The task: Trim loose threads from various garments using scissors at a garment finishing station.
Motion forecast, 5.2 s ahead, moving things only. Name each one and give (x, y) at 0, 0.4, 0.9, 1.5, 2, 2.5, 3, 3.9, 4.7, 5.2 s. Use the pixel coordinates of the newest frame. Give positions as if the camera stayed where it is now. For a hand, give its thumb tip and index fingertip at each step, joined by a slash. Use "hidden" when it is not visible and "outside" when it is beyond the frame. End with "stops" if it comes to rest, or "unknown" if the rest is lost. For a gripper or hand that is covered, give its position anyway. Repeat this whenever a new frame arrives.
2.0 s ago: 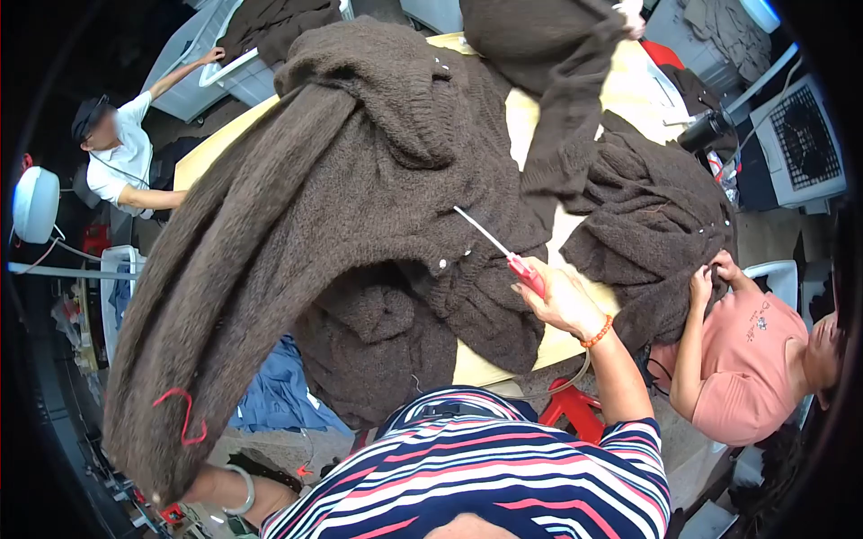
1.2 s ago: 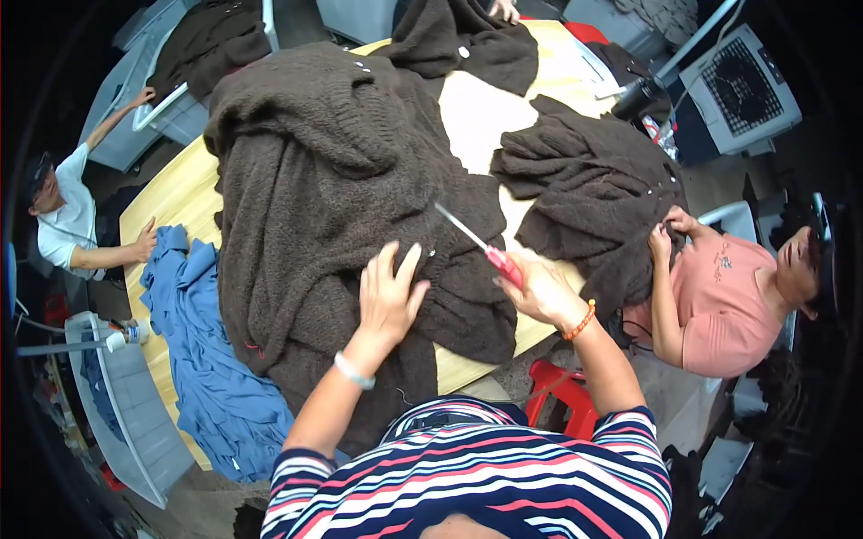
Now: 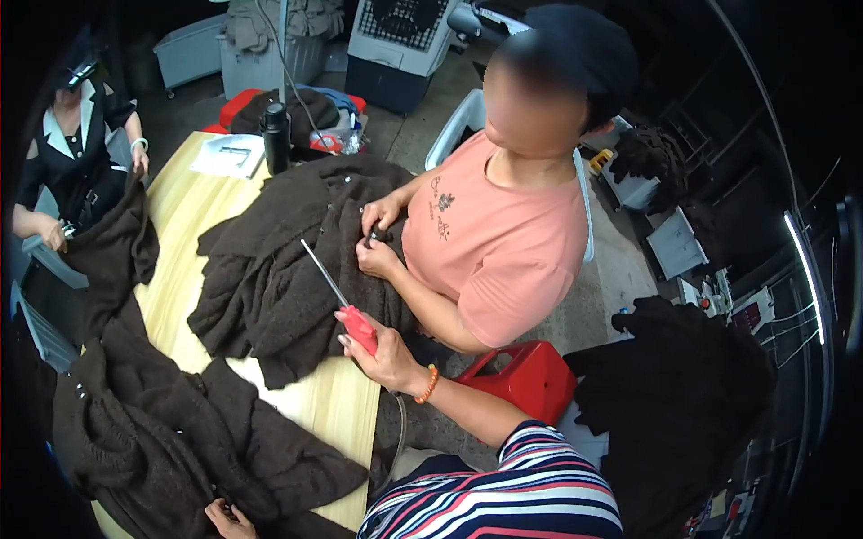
red-handled blade tool: (345, 307) (326, 326) (269, 485) (291, 271) (253, 462) (261, 440) (240, 461) (267, 449) (244, 440) hidden
brown knit cardigan: (169, 451) (165, 477) (157, 486) (153, 486) (149, 490) (147, 482) (128, 471) (138, 492) hidden outside
left hand: (233, 504)/(222, 501) (232, 496)/(221, 494) (217, 488)/(208, 481) (221, 472)/(191, 464) (197, 473)/(193, 467) (196, 455)/(181, 433) (178, 457)/(176, 456) (188, 460)/(187, 469) outside outside
right hand: (346, 340)/(341, 314) (335, 359)/(322, 339) (295, 481)/(290, 470) (297, 308)/(289, 290) (279, 463)/(268, 453) (283, 446)/(271, 434) (262, 455)/(259, 445) (290, 443)/(274, 429) (277, 457)/(257, 442) (341, 440)/(335, 426)

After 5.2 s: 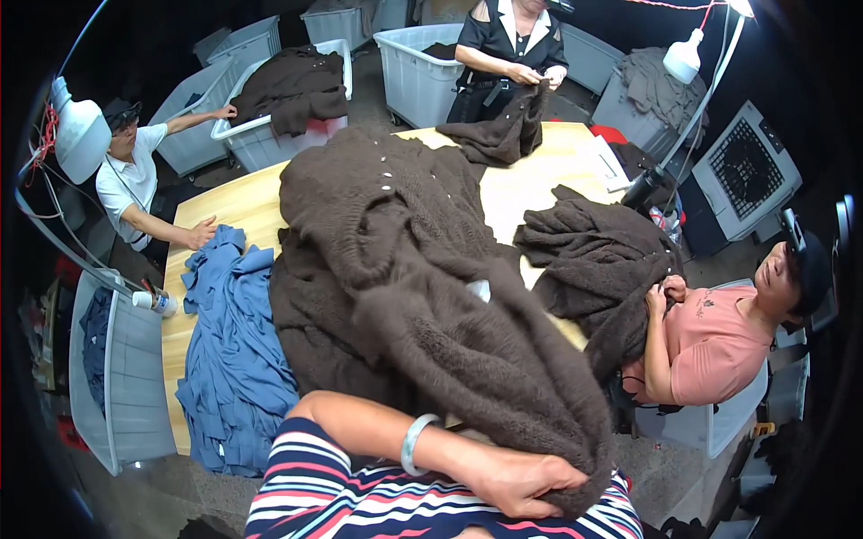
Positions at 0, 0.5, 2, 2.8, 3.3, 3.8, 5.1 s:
red-handled blade tool: hidden hidden (423, 318) (412, 275) (416, 247) (409, 226) (401, 209)
brown knit cardigan: (472, 344) (684, 240) (588, 246) stops
brown knit cardigan: (371, 222) (371, 222) (351, 241) (356, 214) (355, 216) (356, 206) (342, 209)
left hand: (553, 518)/(561, 500) (683, 240)/(687, 221) (374, 274)/(369, 268) (373, 249)/(366, 246) (370, 218)/(368, 206) (356, 192)/(349, 171) (346, 207)/(337, 188)
right hand: (542, 366)/(549, 356) (611, 327)/(614, 334) (447, 329)/(444, 311) (432, 293)/(433, 279) (430, 267)/(430, 252) (424, 246)/(425, 233) (405, 238)/(413, 223)

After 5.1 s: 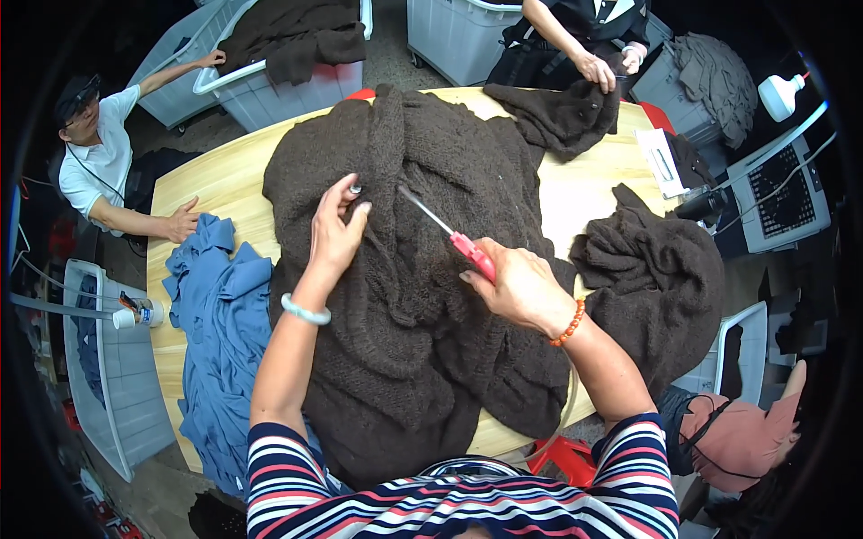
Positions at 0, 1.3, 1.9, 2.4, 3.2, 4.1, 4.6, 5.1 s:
red-handled blade tool: (454, 236) (521, 324) (449, 412) (457, 391) (428, 369) (437, 336) (427, 346) (422, 311)
brown knit cardigan: (371, 249) (355, 287) (349, 305) (347, 299) (349, 302) (341, 289) (337, 274) (336, 275)
left hand: (369, 213)/(356, 183) (378, 325)/(372, 315) (372, 371)/(368, 358) (334, 332)/(353, 320) (366, 336)/(366, 328) (355, 292)/(353, 294) (356, 302)/(356, 291) (334, 259)/(334, 251)
right hand: (461, 285)/(470, 258) (521, 356)/(522, 323) (474, 427)/(471, 402) (479, 413)/(471, 387) (453, 398)/(458, 379) (457, 365)/(454, 338) (452, 364)/(456, 342) (441, 344)/(442, 319)

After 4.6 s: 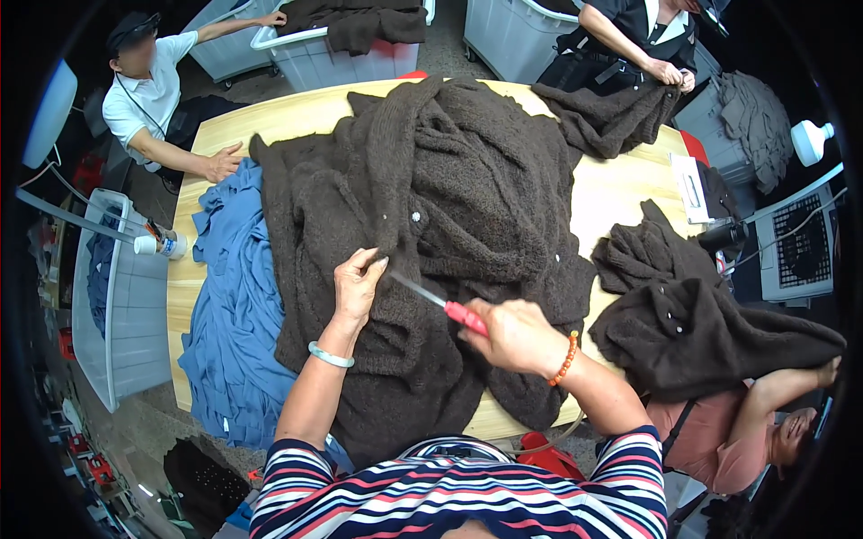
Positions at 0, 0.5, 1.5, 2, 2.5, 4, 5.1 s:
red-handled blade tool: (448, 307) (450, 271) (651, 338) (609, 326) (466, 378) hidden (642, 358)
brown knit cardigan: (371, 229) (370, 232) (403, 219) (381, 237) (367, 249) (479, 312) (669, 316)
left hand: (384, 259)/(386, 249) (371, 215)/(371, 208) (362, 251)/(359, 252) (374, 280)/(364, 258) (393, 301)/(394, 293) (599, 460)/(613, 464) (425, 259)/(399, 239)
right hand: (468, 327)/(475, 308) (462, 305)/(466, 283) (631, 352)/(644, 341) (603, 350)/(609, 327) (489, 397)/(486, 375) (462, 362)/(466, 344) (630, 379)/(643, 357)

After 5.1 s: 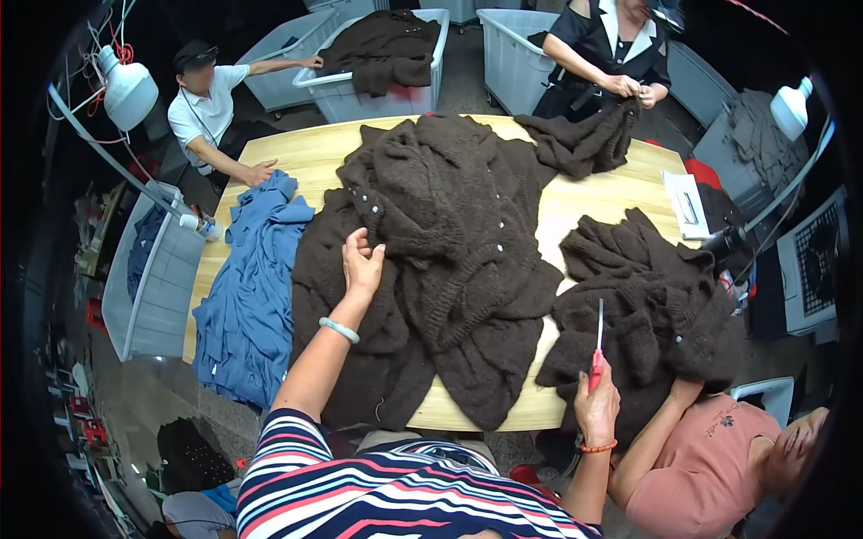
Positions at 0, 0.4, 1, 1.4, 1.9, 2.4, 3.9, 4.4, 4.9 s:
red-handled blade tool: (597, 353) (482, 308) (385, 340) (360, 287) (367, 314) (390, 292) (394, 305) (412, 338) (417, 352)
brown knit cardigan: (418, 195) (403, 198) (349, 247) (354, 246) (350, 252) (344, 246) (350, 250) (345, 256) (343, 261)
left hand: (387, 247)/(368, 231) (375, 219)/(373, 205) (360, 315)/(352, 287) (370, 317)/(360, 294) (340, 269)/(334, 262) (358, 255)/(363, 246) (354, 265)/(350, 261) (358, 323)/(353, 306) (361, 333)/(351, 318)
right hand: (583, 375)/(599, 353) (478, 337)/(489, 306) (399, 364)/(398, 333) (369, 309)/(374, 294) (378, 333)/(380, 314) (396, 318)/(397, 294) (406, 327)/(409, 310) (425, 358)/(425, 341) (429, 370)/(432, 355)

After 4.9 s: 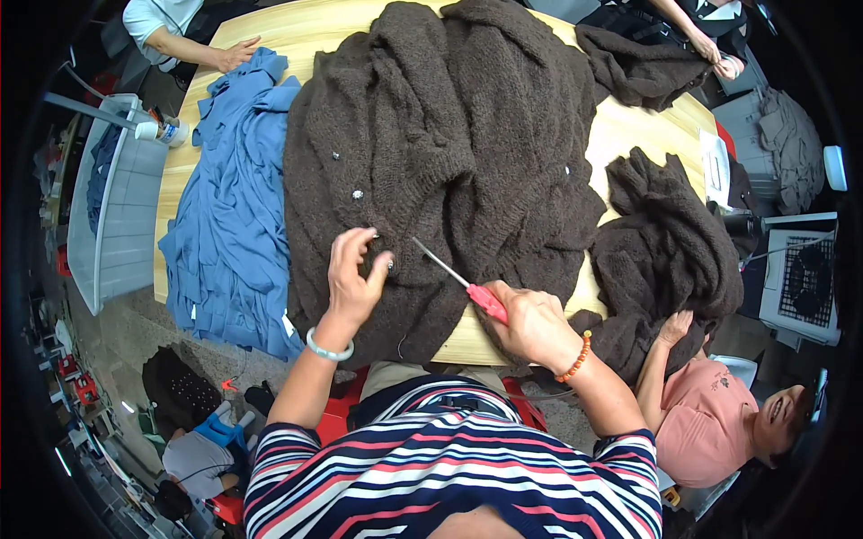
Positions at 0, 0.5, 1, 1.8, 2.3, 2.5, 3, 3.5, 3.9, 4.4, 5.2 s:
red-handled blade tool: (471, 288) (456, 314) (551, 275) (486, 284) (453, 272) (469, 258) (460, 257) (455, 238) (459, 238) (448, 265) (454, 248)
brown knit cardigan: (371, 162) (376, 159) (378, 136) (373, 145) (370, 137) (368, 142) (362, 146) (366, 144) (360, 147) (367, 142) (373, 135)
left hand: (386, 254)/(374, 235) (396, 257)/(386, 230) (373, 111)/(381, 109) (402, 209)/(387, 188) (387, 205)/(384, 196) (375, 205)/(372, 193) (373, 219)/(371, 205) (377, 264)/(383, 237) (366, 244)/(359, 222) (374, 228)/(375, 223) (379, 193)/(379, 185)
right hand: (487, 314)/(488, 293) (483, 331)/(485, 312) (545, 303)/(549, 280) (501, 310)/(501, 290) (476, 295)/(482, 281) (485, 290)/(485, 269) (479, 288)/(482, 267) (473, 270)/(471, 247) (471, 268)/(471, 246) (471, 294)/(474, 274) (469, 288)/(474, 275)

